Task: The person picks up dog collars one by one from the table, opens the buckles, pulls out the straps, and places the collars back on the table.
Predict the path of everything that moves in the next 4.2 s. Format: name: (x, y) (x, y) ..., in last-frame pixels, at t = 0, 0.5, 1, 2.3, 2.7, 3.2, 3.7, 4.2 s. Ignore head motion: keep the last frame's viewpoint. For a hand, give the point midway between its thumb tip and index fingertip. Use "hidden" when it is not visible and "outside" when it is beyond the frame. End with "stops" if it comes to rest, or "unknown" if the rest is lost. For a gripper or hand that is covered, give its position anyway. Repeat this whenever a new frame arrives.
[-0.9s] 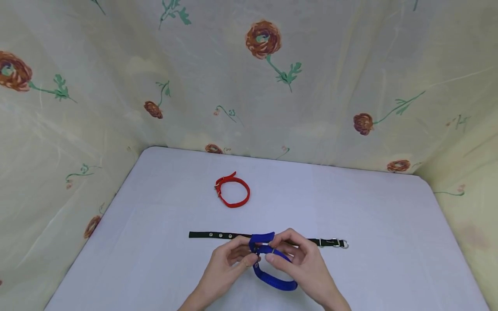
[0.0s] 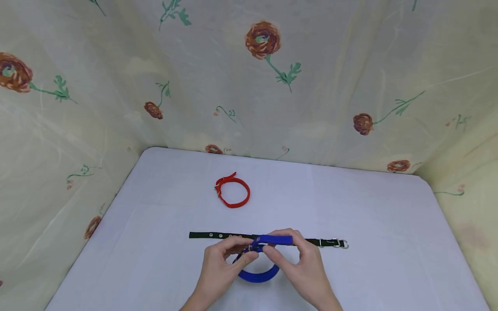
blue dog collar: (259, 257) (260, 253) (259, 253) (259, 264) (260, 268) (261, 266) (262, 262) (261, 266)
right hand: (274, 234) (268, 237) (269, 236) (266, 247) stops

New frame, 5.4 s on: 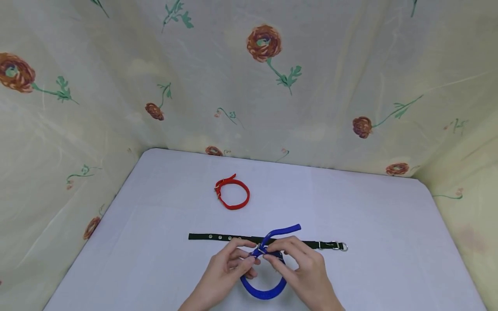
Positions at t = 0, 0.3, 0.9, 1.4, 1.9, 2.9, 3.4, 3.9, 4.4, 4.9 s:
blue dog collar: (263, 268) (263, 267) (265, 264) (261, 267) (261, 267) (260, 271) (261, 270) (265, 272) (260, 274) (268, 278)
right hand: (274, 249) (275, 247) (283, 239) (273, 244) (277, 242) (276, 245) (272, 249) (280, 244) (276, 246) (297, 230)

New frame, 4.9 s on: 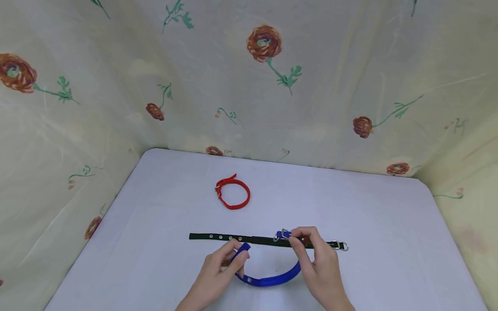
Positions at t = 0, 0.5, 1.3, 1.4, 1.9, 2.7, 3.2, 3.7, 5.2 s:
blue dog collar: (268, 278) (268, 263) (271, 222) (271, 221) (268, 228) (267, 230) (268, 229) (268, 230) (262, 229)
left hand: (258, 246) (228, 222) (205, 208) (205, 209) (209, 212) (212, 219) (211, 217) (212, 215) (229, 184)
right hand: (298, 229) (326, 217) (357, 210) (351, 212) (336, 224) (335, 226) (334, 224) (334, 222) (255, 183)

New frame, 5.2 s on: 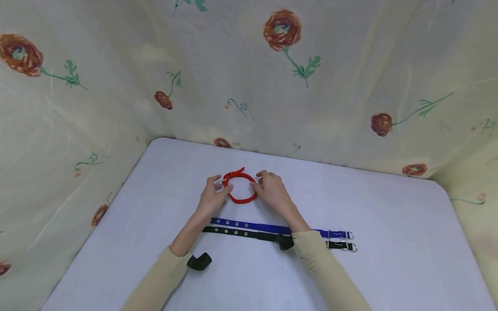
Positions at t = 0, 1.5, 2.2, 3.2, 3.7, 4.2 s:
red dog collar: (240, 187) (247, 206) (255, 231) (268, 250) stops
left hand: (237, 178) (242, 196) (251, 218) (268, 235) stops
right hand: (263, 178) (267, 199) (275, 223) (270, 235) stops

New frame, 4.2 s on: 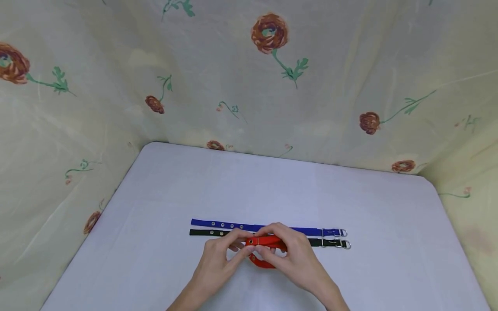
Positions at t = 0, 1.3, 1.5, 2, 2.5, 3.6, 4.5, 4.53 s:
red dog collar: (265, 250) (268, 250) (266, 250) (266, 251) (267, 251) (254, 254) (256, 249) (256, 249)

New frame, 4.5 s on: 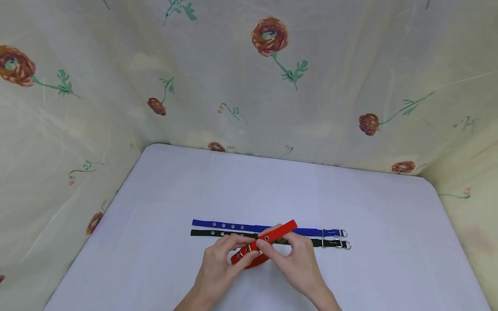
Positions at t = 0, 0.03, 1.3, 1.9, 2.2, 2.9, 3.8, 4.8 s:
red dog collar: (257, 249) (257, 249) (256, 262) (256, 264) (258, 266) (257, 269) (262, 264) (262, 260)
right hand: (268, 231) (268, 231) (265, 234) (267, 240) (268, 242) (265, 248) (272, 241) (279, 231)

